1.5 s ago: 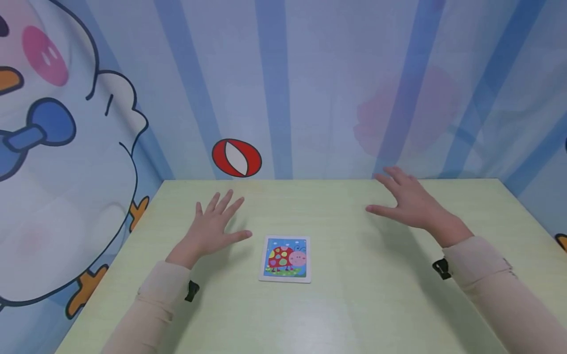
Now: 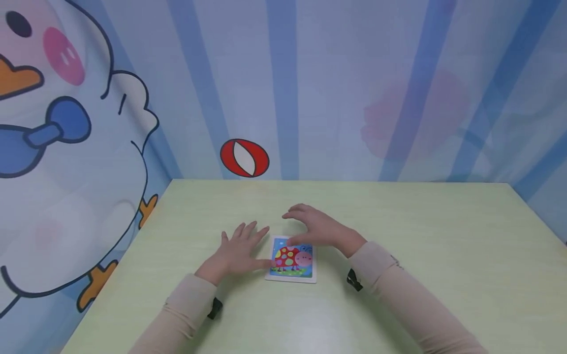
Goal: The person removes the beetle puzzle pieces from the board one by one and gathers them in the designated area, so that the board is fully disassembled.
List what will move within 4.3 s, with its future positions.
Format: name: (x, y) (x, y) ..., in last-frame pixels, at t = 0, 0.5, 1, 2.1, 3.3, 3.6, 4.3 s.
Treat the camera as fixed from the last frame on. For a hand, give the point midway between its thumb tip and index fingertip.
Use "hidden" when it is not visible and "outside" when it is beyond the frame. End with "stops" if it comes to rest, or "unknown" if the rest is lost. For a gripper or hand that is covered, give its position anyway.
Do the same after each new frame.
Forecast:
right hand: (284, 226) (278, 234) (277, 239) (276, 242) (276, 241) (277, 240) (280, 232)

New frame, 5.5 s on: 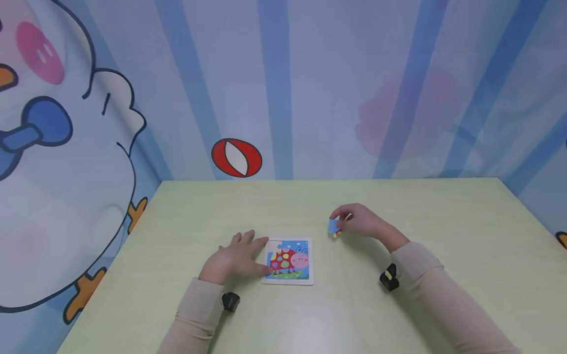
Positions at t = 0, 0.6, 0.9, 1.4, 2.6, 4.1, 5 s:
right hand: (329, 218) (336, 216) (336, 216) (335, 215) (305, 216) (279, 245) (279, 246)

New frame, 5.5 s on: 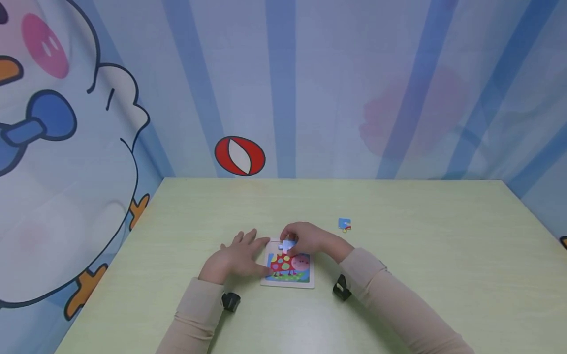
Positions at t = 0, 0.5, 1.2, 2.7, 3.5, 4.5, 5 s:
blue edge puzzle piece with two side tabs: (288, 246) (287, 246) (298, 238) (365, 223) stops
right hand: (283, 243) (286, 240) (296, 229) (356, 215) stops

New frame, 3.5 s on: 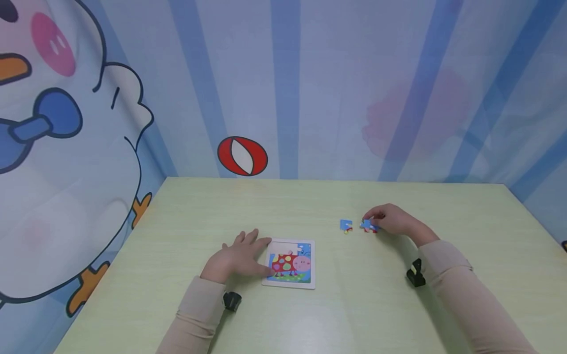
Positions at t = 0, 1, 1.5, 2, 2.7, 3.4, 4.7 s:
right hand: (360, 216) (360, 217) (360, 216) (349, 210) (309, 221) (297, 240) (296, 250)

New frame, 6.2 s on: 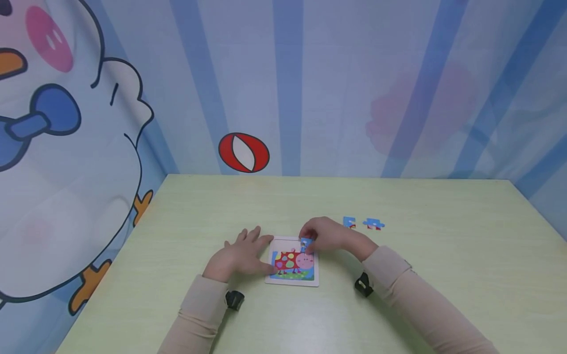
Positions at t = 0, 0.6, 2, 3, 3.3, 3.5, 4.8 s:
blue corner puzzle piece with antennae: (306, 244) (305, 243) (348, 227) (396, 223) (398, 225) stops
right hand: (300, 240) (300, 238) (340, 216) (383, 212) (387, 214) (388, 215) (383, 208)

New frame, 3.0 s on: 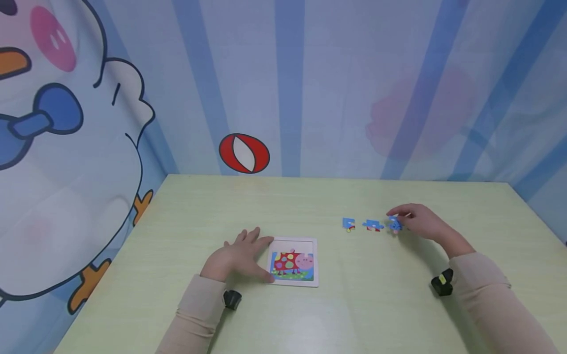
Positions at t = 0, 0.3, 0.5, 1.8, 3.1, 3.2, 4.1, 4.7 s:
right hand: (382, 213) (386, 215) (387, 216) (383, 209) (325, 216) (318, 220) (285, 236) (278, 245)

